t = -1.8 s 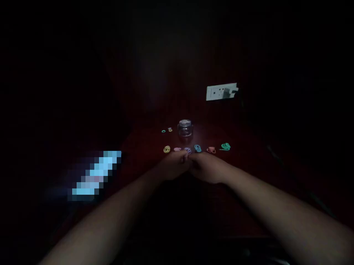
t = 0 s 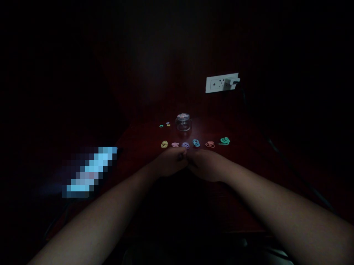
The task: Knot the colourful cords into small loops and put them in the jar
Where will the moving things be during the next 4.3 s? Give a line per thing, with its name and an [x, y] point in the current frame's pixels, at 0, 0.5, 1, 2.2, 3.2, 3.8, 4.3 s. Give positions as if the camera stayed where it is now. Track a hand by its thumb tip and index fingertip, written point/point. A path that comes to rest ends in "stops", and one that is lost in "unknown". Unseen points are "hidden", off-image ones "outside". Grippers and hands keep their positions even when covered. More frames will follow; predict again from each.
purple cord loop: hidden [188, 148] [188, 147] [189, 149] [186, 154] stops
left hand: [188, 162]/[185, 164] [189, 151]/[187, 152] [189, 150]/[187, 151] [188, 149]/[187, 150] [187, 159]/[190, 159] stops
right hand: [189, 166]/[185, 163] [191, 151]/[194, 155] [191, 149]/[191, 150] [193, 153]/[190, 153] [188, 167]/[185, 159] [187, 165]/[186, 159] [187, 164]/[188, 160]

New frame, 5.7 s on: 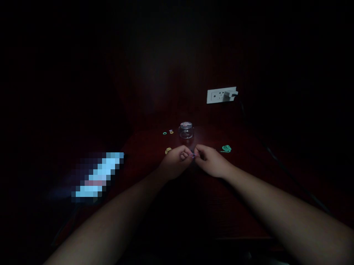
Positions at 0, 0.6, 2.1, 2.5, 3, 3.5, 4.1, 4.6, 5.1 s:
purple cord loop: [194, 155] [193, 155] [194, 157] [194, 157] [192, 157] [192, 151] [193, 152] [192, 151] [184, 146]
left hand: [193, 157]/[192, 159] [194, 157]/[192, 159] [195, 159]/[194, 161] [195, 159]/[194, 161] [194, 159]/[193, 162] [193, 154]/[192, 153] [192, 154]/[192, 153] [191, 154]/[190, 154] [184, 148]/[183, 149]
right hand: [195, 158]/[198, 159] [194, 159]/[196, 159] [195, 160]/[202, 162] [195, 160]/[202, 162] [194, 162]/[201, 165] [195, 154]/[195, 154] [195, 155]/[196, 157] [193, 156]/[193, 157] [198, 148]/[199, 151]

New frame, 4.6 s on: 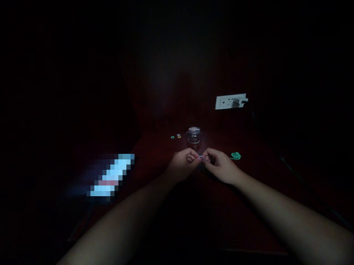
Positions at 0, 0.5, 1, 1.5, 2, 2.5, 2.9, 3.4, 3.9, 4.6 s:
purple cord loop: [201, 157] [193, 151] [197, 157] hidden hidden hidden hidden hidden hidden hidden
green cord loop: [173, 138] [173, 138] [173, 138] [173, 138] [173, 136] [178, 141] [183, 146] [198, 156] [201, 160] [201, 162]
left hand: [201, 160]/[199, 160] [193, 153]/[191, 154] [195, 155]/[195, 156] [164, 142]/[165, 141] [173, 140]/[174, 135] [167, 139]/[167, 140] [181, 147]/[181, 145] [195, 154]/[198, 153] [199, 159]/[203, 159] [199, 162]/[205, 160]
right hand: [202, 162]/[203, 162] [207, 154]/[208, 157] [205, 172]/[206, 173] [205, 175]/[208, 175] [204, 175]/[204, 175] [204, 173]/[203, 175] [198, 170]/[201, 170] [200, 162]/[200, 161] [201, 161]/[202, 167] [201, 160]/[204, 169]

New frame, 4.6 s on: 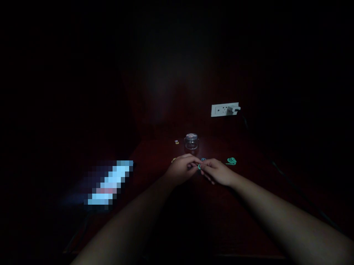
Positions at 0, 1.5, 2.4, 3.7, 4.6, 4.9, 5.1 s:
right hand: [199, 165]/[202, 174] [199, 169]/[202, 173] [199, 166]/[203, 165] [200, 169]/[199, 166] [200, 169]/[199, 168] stops

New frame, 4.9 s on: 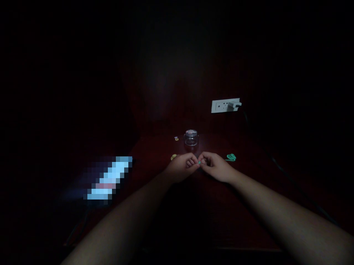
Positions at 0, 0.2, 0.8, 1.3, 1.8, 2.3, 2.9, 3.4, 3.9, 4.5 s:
right hand: [200, 166]/[199, 165] [199, 165]/[200, 165] [200, 167]/[200, 166] [200, 170]/[200, 169] [201, 170]/[201, 170] [202, 171]/[201, 171] [202, 171]/[201, 171] [202, 171]/[201, 171] stops

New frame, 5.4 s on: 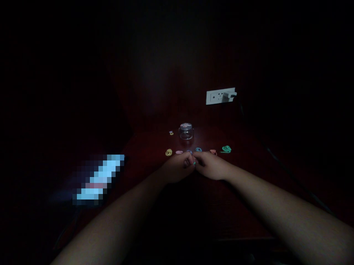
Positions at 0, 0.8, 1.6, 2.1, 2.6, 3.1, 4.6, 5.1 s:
left hand: [195, 167]/[194, 167] [192, 158]/[191, 159] [193, 159]/[192, 159] [194, 162]/[192, 163] [193, 165]/[193, 165] [193, 166]/[193, 165] [192, 166]/[192, 166] [195, 164]/[192, 164]

